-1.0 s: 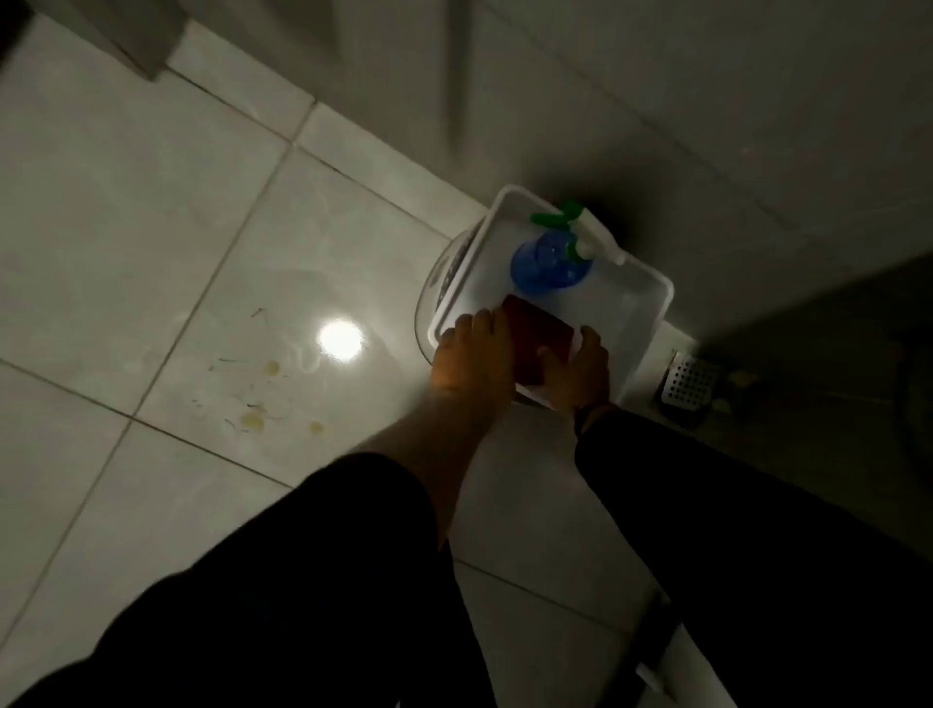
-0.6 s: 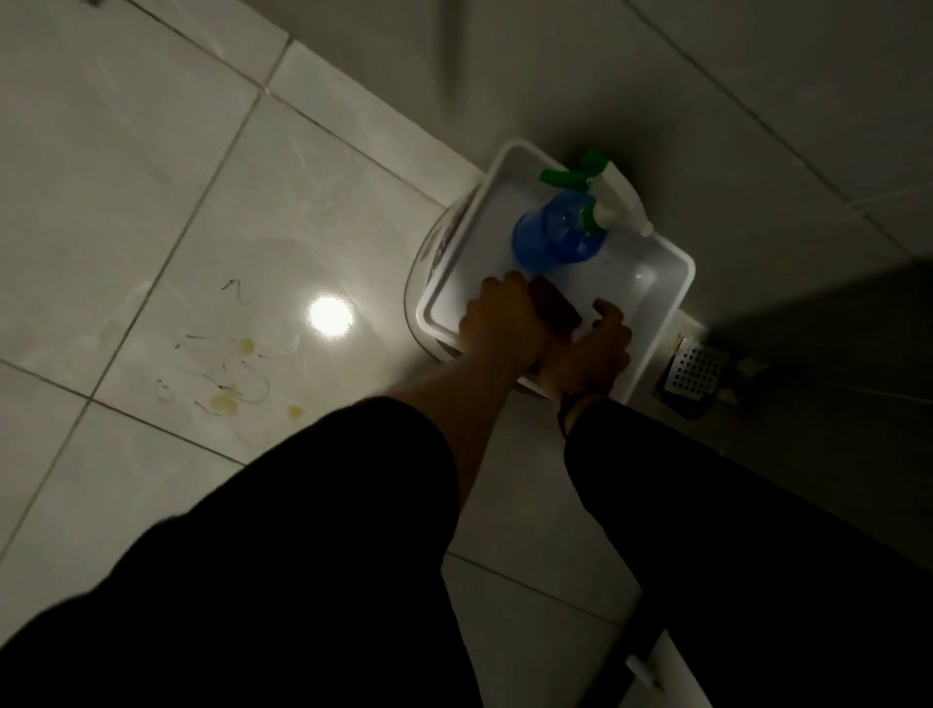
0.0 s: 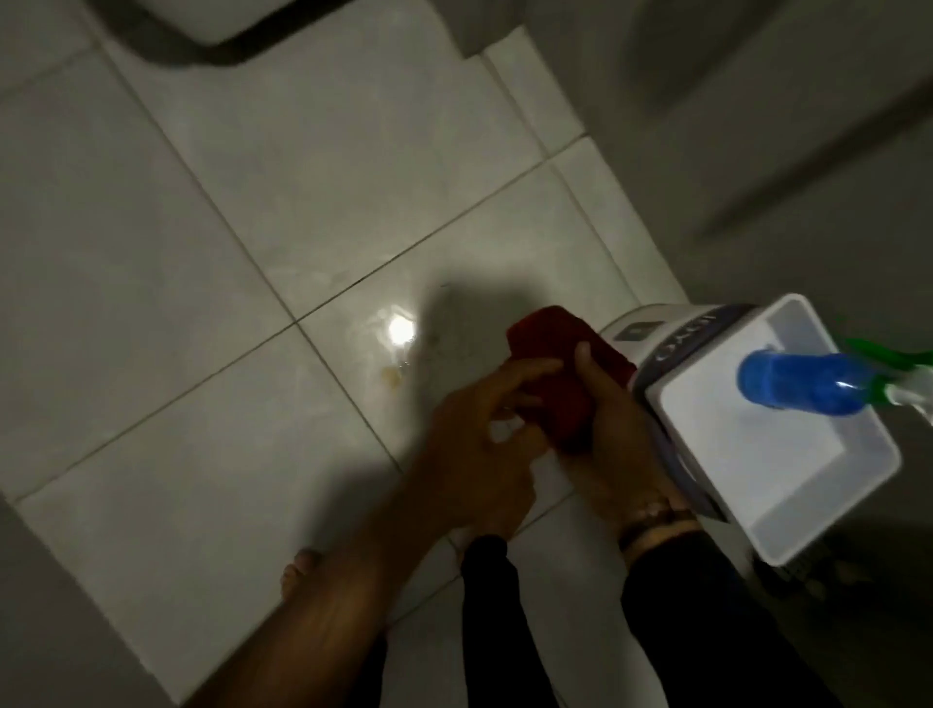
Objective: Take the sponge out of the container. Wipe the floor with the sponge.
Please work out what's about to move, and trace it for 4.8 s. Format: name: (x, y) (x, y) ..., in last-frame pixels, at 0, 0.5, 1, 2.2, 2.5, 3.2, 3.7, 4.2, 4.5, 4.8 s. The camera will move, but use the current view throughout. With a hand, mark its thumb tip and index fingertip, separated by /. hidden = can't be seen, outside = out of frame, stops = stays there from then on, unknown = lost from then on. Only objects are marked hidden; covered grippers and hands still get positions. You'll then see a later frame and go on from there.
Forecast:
red sponge: (566, 372) (419, 314) (352, 356) (411, 301) (464, 338) (360, 341) (344, 289) (353, 392) (431, 329) (378, 430)
left hand: (543, 424)/(559, 359) (317, 415)/(276, 397) stops
right hand: (581, 347)/(552, 343) (411, 318)/(430, 283) (344, 377)/(347, 341) (403, 313)/(415, 282) (455, 331)/(471, 304) (361, 362)/(359, 327) (361, 305)/(360, 274) (344, 426)/(341, 389) (409, 327)/(431, 301) (371, 472)/(362, 428)

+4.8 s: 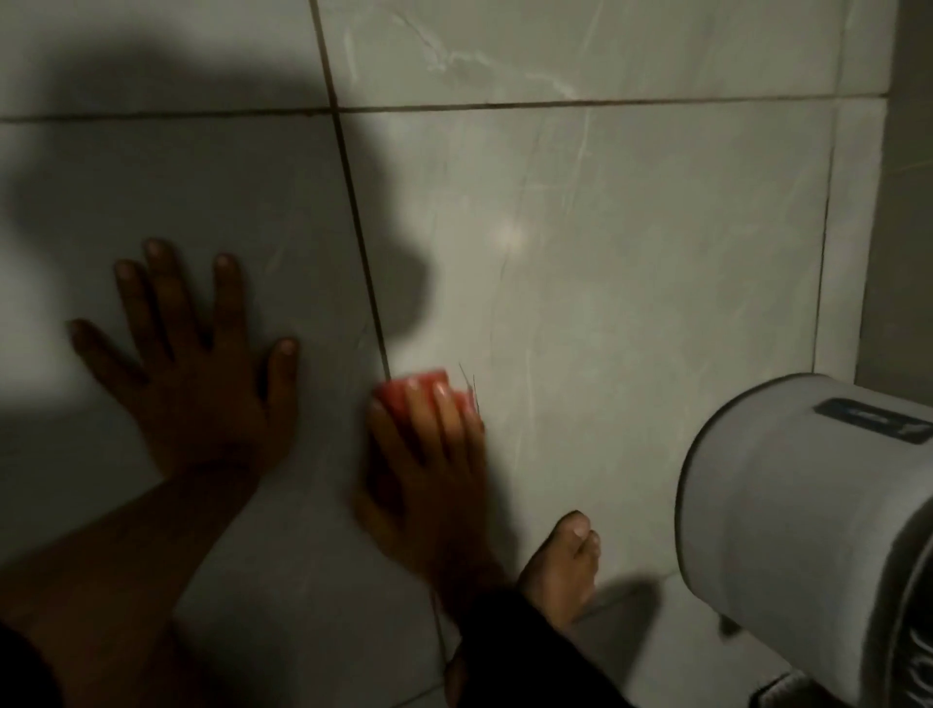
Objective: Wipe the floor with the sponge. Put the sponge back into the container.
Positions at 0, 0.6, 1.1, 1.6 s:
red sponge: (420, 419) (442, 207) outside outside
left hand: (279, 340)/(208, 259) (280, 340)/(214, 262) (592, 635)/(559, 576) outside
right hand: (357, 486)/(381, 399) (387, 214)/(406, 181) outside outside

